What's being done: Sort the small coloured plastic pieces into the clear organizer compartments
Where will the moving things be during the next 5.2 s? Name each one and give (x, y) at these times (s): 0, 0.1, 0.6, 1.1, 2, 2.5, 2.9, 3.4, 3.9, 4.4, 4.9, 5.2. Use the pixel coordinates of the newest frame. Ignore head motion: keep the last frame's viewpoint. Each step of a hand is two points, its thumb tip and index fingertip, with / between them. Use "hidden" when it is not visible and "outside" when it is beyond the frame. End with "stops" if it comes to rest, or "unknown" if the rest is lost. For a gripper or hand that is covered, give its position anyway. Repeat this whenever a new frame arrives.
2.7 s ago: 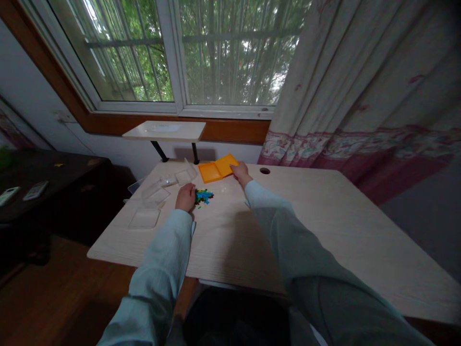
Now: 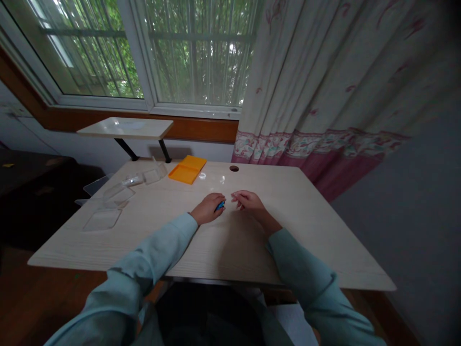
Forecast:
pile of small coloured plastic pieces: (219, 206) (220, 205) hidden hidden (159, 199) (155, 200) stops
left hand: (223, 209)/(227, 201) (225, 208)/(229, 202) (214, 199)/(215, 199) (167, 197)/(168, 195) (158, 186)/(162, 185) unknown
right hand: (233, 194)/(232, 196) (233, 195)/(231, 197) (218, 194)/(216, 187) (174, 189)/(171, 184) (162, 178)/(159, 178) (180, 173)/(177, 174) (225, 188)/(224, 189) (244, 192)/(242, 192) (249, 191)/(248, 191) (249, 192)/(247, 191) (249, 191)/(247, 192) (238, 204)/(239, 194)

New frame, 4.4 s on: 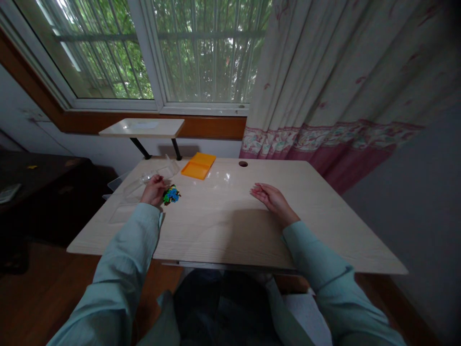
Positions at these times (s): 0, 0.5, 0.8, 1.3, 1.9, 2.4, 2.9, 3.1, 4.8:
left hand: (167, 184)/(158, 181) (166, 183)/(158, 182) (189, 187)/(189, 178) (227, 218)/(223, 199) unknown
right hand: (260, 185)/(258, 185) (260, 185)/(258, 185) (251, 197)/(251, 188) (244, 214)/(245, 198) (243, 216)/(245, 199) unknown

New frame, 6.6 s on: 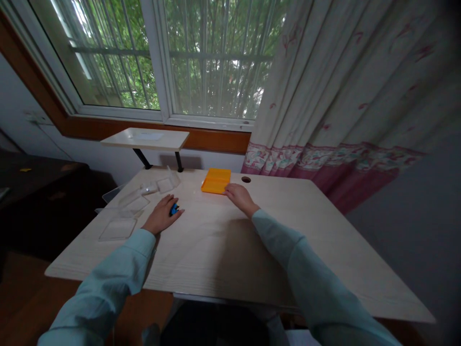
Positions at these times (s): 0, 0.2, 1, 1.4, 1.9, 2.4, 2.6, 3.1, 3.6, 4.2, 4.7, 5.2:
orange hinged plastic box: (217, 181) (220, 183) (241, 188) (253, 192) (254, 191) (254, 192) (255, 191) (260, 192) stops
pile of small coloured plastic pieces: (172, 210) (175, 211) (222, 226) (248, 231) (244, 231) (246, 231) (244, 232) (238, 231) stops
clear hinged plastic box: (168, 182) (168, 182) (168, 182) (168, 182) (168, 182) (168, 182) (168, 182) (168, 182) (168, 182) (169, 179) (182, 186) (201, 191)
left hand: (183, 211)/(178, 200) (184, 212)/(183, 201) (225, 230)/(232, 220) (248, 238)/(255, 229) (250, 244)/(254, 224) (249, 235)/(253, 230) (248, 228)/(252, 225) (228, 209)/(225, 218) (236, 224)/(228, 234) (183, 190)/(180, 182) (193, 197)/(191, 188) (203, 204)/(204, 199)
right hand: (224, 192)/(223, 193) (229, 195)/(227, 194) (252, 204)/(248, 203) (263, 208)/(259, 207) (262, 210)/(258, 207) (262, 208)/(262, 207) (264, 207)/(264, 207) (267, 206)/(269, 206) stops

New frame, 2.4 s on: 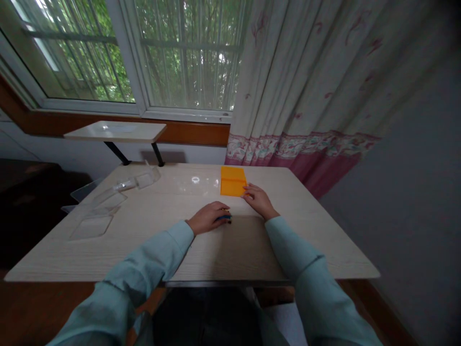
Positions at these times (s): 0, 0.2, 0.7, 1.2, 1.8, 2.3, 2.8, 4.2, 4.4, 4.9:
orange hinged plastic box: (233, 181) (233, 180) (239, 180) (240, 179) (239, 179) (240, 179) (240, 179) (249, 182) stops
clear hinged plastic box: (148, 177) (148, 177) (148, 177) (148, 177) (148, 173) (163, 180) (183, 184) (228, 188) (228, 187) (227, 184)
left hand: (228, 221)/(232, 216) (226, 214)/(231, 211) (207, 197)/(205, 207) (214, 211)/(208, 222) (163, 183)/(159, 175) (174, 189)/(172, 181) (184, 196)/(186, 191) (224, 197)/(230, 196) (224, 196)/(231, 194) (225, 194)/(231, 190)

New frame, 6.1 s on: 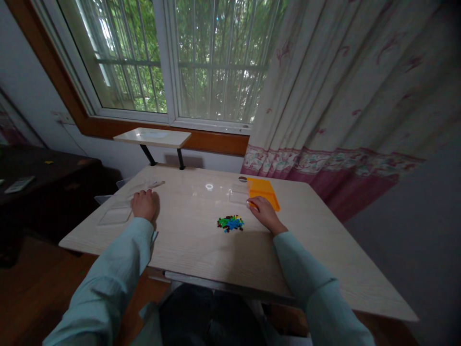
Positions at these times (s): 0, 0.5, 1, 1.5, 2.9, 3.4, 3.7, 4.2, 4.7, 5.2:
clear hinged plastic box: (140, 193) (160, 188) (214, 188) (221, 189) stops
clear hinged plastic box: (114, 213) (114, 213) (114, 213) (114, 213) (116, 214) (186, 194) (199, 190) (202, 189) stops
left hand: (153, 196)/(151, 193) (161, 190)/(166, 181) (218, 201)/(224, 200) (227, 201)/(232, 202) (123, 226)/(120, 226) (190, 200)/(189, 202) (204, 198)/(204, 199) (210, 200)/(211, 199) (211, 201)/(211, 202) (165, 182)/(160, 172)

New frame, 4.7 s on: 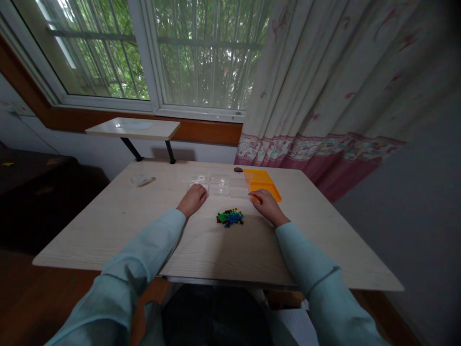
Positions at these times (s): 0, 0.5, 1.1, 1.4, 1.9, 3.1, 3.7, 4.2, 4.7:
small clear plastic box: (143, 180) (141, 177) (177, 181) (180, 182) (183, 180) (194, 180) stops
left hand: (208, 195)/(207, 196) (155, 179)/(149, 169) (174, 192)/(178, 188) (179, 193)/(182, 190) (184, 195)/(191, 189) (197, 194)/(201, 192) (199, 194)/(203, 193) (197, 197)/(202, 196) (200, 199)/(201, 197)
right hand: (252, 199)/(249, 195) (252, 199)/(249, 194) (252, 199)/(249, 194) (253, 199)/(249, 194) (253, 199)/(249, 196) (266, 198)/(262, 195) (266, 197)/(260, 194) (269, 203)/(261, 197) (273, 202)/(270, 193)

